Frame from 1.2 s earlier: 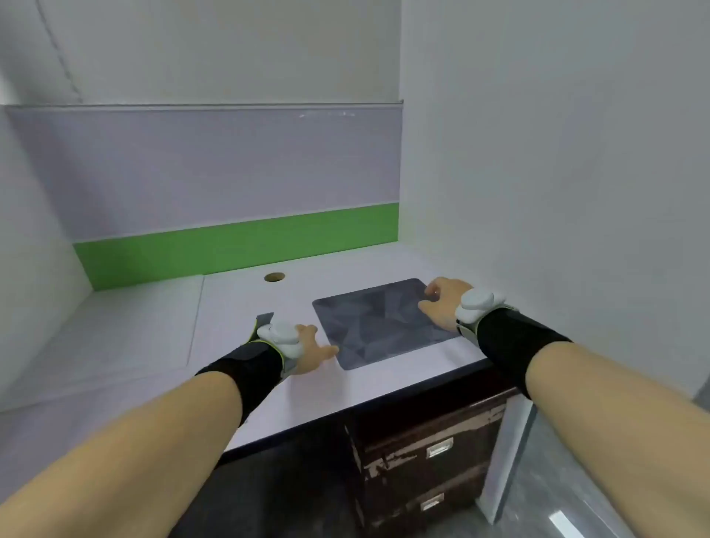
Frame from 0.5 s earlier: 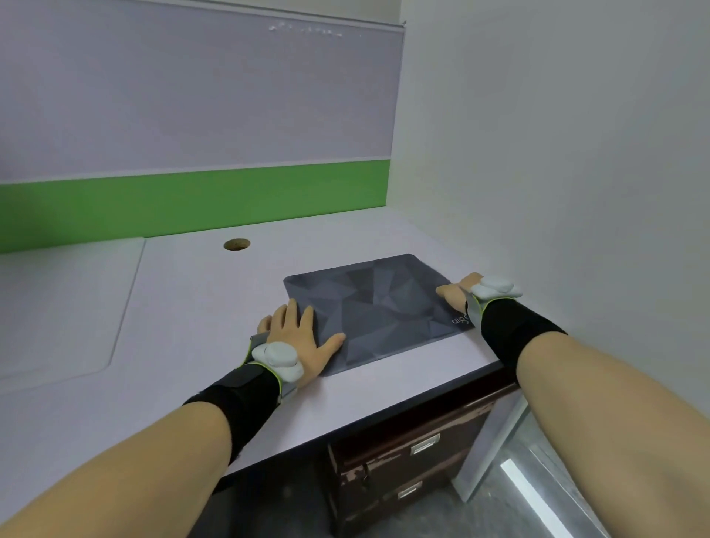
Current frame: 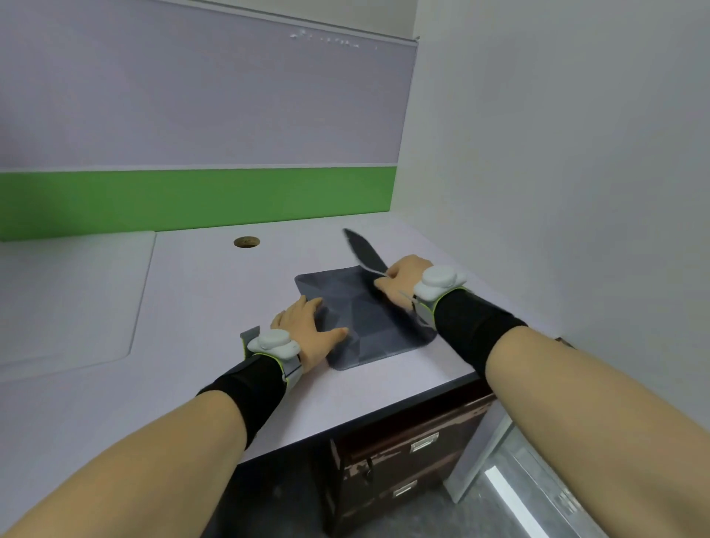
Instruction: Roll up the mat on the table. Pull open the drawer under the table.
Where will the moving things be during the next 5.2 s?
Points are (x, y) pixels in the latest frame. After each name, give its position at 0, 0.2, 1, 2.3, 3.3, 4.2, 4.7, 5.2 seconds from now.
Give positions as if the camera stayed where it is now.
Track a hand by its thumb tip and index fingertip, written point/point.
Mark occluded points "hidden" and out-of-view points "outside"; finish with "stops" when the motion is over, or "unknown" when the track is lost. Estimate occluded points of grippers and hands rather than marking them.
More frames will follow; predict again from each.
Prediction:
dark gray patterned mat: (368, 311) (340, 295) (360, 307) (355, 303) (454, 449) (409, 498) (415, 492) (424, 503)
brown wooden drawer with metal handle: (417, 449) (417, 449) (417, 449) (417, 449) (417, 449) (417, 449) (456, 420) (455, 471)
left hand: (348, 328)/(323, 303) (331, 330)/(310, 292) (338, 334)/(333, 307) (349, 295)/(326, 311) (443, 407)/(451, 395) (393, 461)/(389, 443) (396, 458)/(394, 439) (403, 463)/(398, 444)
right hand: (379, 282)/(387, 295) (332, 314)/(340, 321) (381, 309)/(405, 285) (363, 322)/(388, 300) (461, 415)/(453, 406) (458, 443)/(429, 454) (446, 426)/(430, 433) (476, 472)/(458, 484)

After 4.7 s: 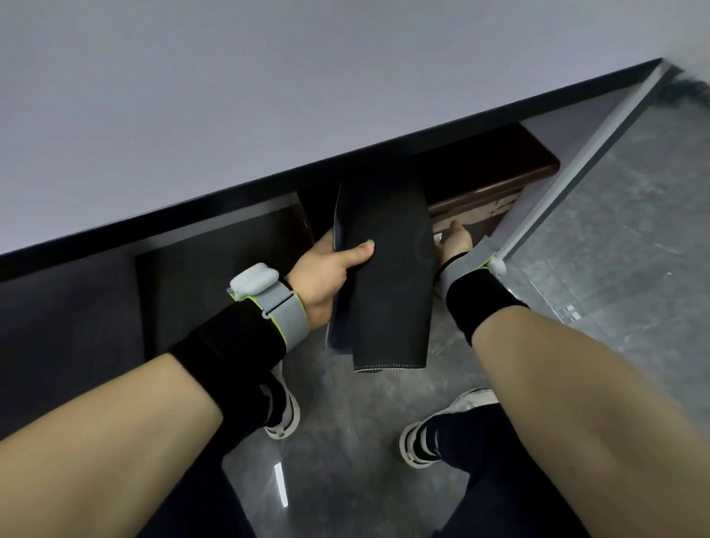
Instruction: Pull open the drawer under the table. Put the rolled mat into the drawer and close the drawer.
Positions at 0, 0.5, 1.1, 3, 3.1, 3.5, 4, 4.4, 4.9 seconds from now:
dark gray patterned mat: (383, 272) (390, 286) (406, 349) (470, 312) (470, 312) (470, 312) (470, 312) hidden hidden
brown wooden drawer with metal handle: (466, 219) (459, 275) (474, 320) (470, 344) (470, 344) (470, 358) (443, 312) (414, 276) (402, 261)
left hand: (373, 245)/(374, 228) (379, 249)/(378, 232) (396, 294)/(399, 294) unknown
right hand: (450, 222)/(431, 234) (480, 268)/(457, 282) (458, 280)/(456, 285) (466, 271)/(480, 272) (475, 275)/(483, 275) (475, 363)/(469, 326) (450, 303)/(438, 204) (423, 252)/(408, 194) (429, 230)/(414, 190)

